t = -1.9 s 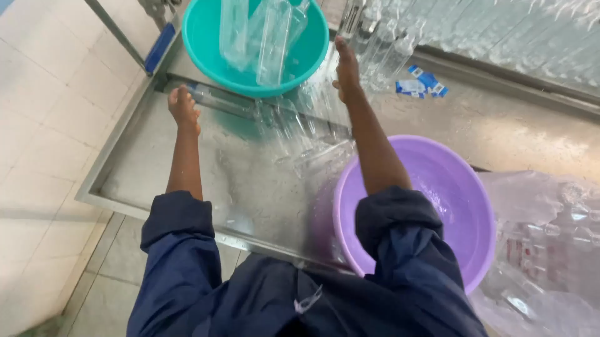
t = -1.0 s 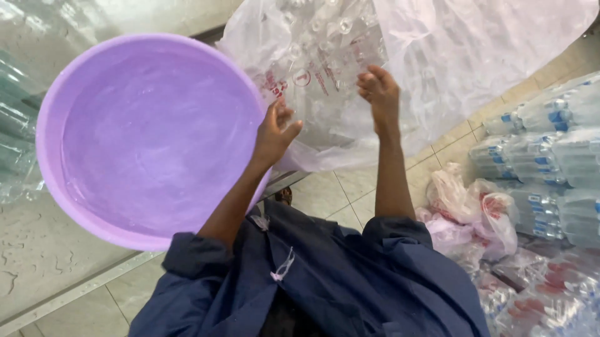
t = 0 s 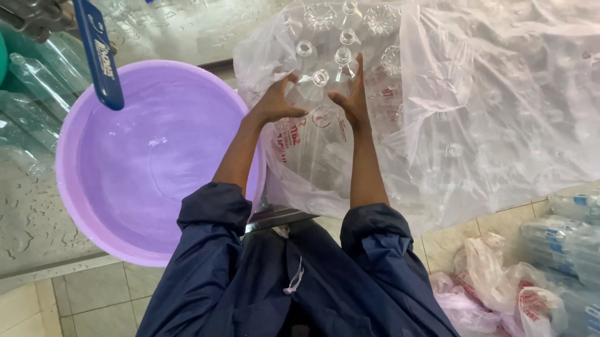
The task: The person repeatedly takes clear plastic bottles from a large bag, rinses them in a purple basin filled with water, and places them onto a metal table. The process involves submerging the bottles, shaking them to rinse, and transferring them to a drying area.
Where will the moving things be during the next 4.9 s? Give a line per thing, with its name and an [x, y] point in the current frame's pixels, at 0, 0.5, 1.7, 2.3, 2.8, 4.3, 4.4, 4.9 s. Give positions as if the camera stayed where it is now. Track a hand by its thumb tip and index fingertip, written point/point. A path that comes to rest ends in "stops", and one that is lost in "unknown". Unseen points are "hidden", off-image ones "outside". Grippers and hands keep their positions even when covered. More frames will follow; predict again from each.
bunch of clear plastic bottles: [325, 73] [278, 105] [148, 167] [147, 162] [156, 158] [162, 152] [164, 151] [173, 150]
left hand: [306, 113]/[299, 83] [219, 169]/[216, 62] [117, 145]/[117, 141] [109, 148]/[114, 139] [130, 149]/[121, 132] [149, 140]/[131, 116] [148, 139]/[134, 118] [160, 138]/[143, 119]
right hand: [328, 92]/[360, 52] [373, 146]/[367, 73] [117, 150]/[168, 126] [149, 136]/[171, 124] [152, 144]/[177, 126] [156, 133]/[181, 117] [159, 133]/[181, 123] [176, 125]/[193, 118]

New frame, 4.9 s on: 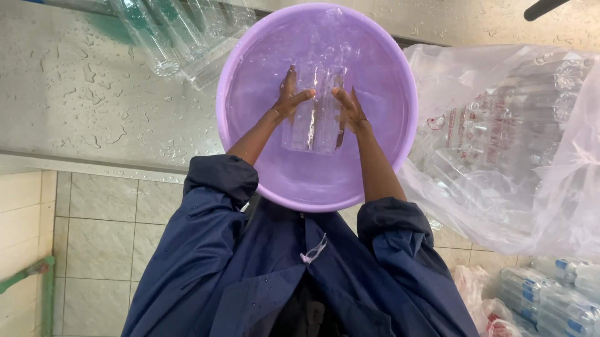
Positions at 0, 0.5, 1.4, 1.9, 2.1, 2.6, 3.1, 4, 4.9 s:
bunch of clear plastic bottles: [315, 106] [322, 88] [179, 75] [157, 67] [162, 70] [181, 68] [173, 64] [143, 63] outside
left hand: [318, 92]/[293, 65] [324, 98]/[289, 40] [149, 138]/[115, 78] [82, 85]/[149, 70] [81, 90]/[149, 86] [126, 88]/[177, 82] [97, 75]/[161, 69] [54, 84]/[104, 73] outside
right hand: [336, 84]/[335, 82] [345, 100]/[362, 47] [52, 49]/outside [17, 53]/[93, 27] [31, 48]/[106, 34] [35, 40]/[119, 38] [36, 19]/[117, 23] outside/[61, 13] outside

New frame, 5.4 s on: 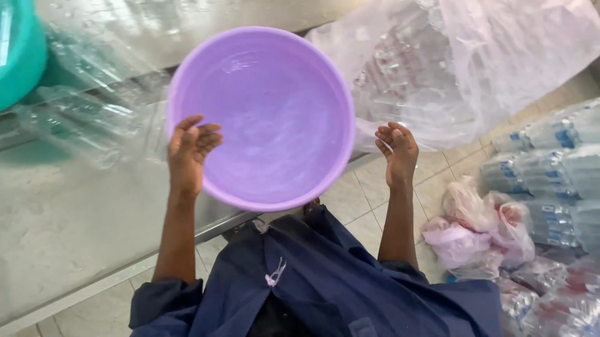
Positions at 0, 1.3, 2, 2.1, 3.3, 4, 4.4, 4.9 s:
bunch of clear plastic bottles: hidden [391, 94] [378, 93] [377, 90] [280, 130] [260, 133] stops
left hand: [192, 129]/[198, 117] [388, 115]/[370, 91] [393, 121]/[375, 111] [391, 118]/[374, 111] [269, 119]/[245, 131] [257, 122]/[228, 123] [257, 122]/[229, 121] [255, 116]/[231, 115]
right hand: [397, 131]/[392, 124] [407, 116]/[401, 103] [372, 60]/[375, 49] [377, 50]/[374, 45] [297, 103]/[287, 92] [267, 110]/[264, 111] [267, 112]/[264, 112] [265, 111]/[266, 103]

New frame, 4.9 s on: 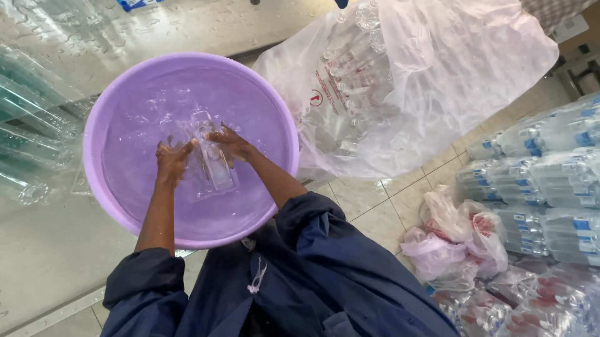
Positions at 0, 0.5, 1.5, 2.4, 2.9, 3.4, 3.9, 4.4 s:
bunch of clear plastic bottles: [206, 157] [206, 158] [173, 93] [189, 105] [104, 130] [180, 120] [159, 105] outside
left hand: [197, 141]/[174, 139] [208, 142]/[191, 142] [186, 119]/[92, 56] [179, 126]/[174, 94] [110, 147]/[130, 114] [187, 134]/[210, 106] [161, 125]/[186, 99] outside
right hand: [211, 134]/[217, 124] [220, 131]/[216, 125] [217, 94]/[180, 63] [138, 137]/[93, 53] [35, 174]/[21, 101] [109, 162]/[129, 94] [70, 115]/[105, 59] outside

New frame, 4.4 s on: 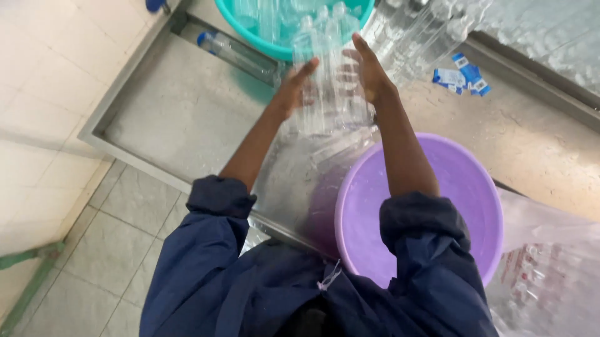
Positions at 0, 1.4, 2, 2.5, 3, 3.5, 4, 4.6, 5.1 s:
bunch of clear plastic bottles: hidden hidden hidden hidden [551, 293] [522, 283] [529, 288] [543, 281] outside
right hand: [357, 36]/[345, 48] [530, 331]/[527, 323] outside [577, 290]/outside [569, 267]/[597, 264] [547, 279]/[563, 268] [582, 298]/[555, 309] [592, 313]/[548, 295] outside

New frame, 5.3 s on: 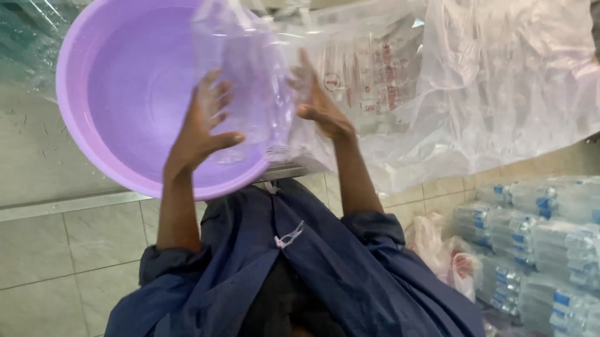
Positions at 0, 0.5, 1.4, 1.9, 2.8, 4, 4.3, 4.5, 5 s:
bunch of clear plastic bottles: [253, 84] [141, 91] [184, 99] [184, 98] [179, 90] [181, 90] [143, 66] [144, 74] [151, 90]
left hand: [245, 136]/[219, 74] [132, 108]/[103, 91] [154, 85]/[146, 81] [168, 80]/[151, 76] [155, 74]/[145, 64] [163, 85]/[138, 63] [130, 80]/[64, 21] [123, 89]/[57, 34] [128, 106]/[77, 57]
right hand: [300, 108]/[304, 53] [154, 85]/[191, 61] [185, 72]/[211, 65] [199, 66]/[215, 58] [195, 75]/[198, 74] [197, 73]/[208, 63] [174, 54]/[170, 8] [171, 58]/[190, 7] [172, 73]/[184, 14]

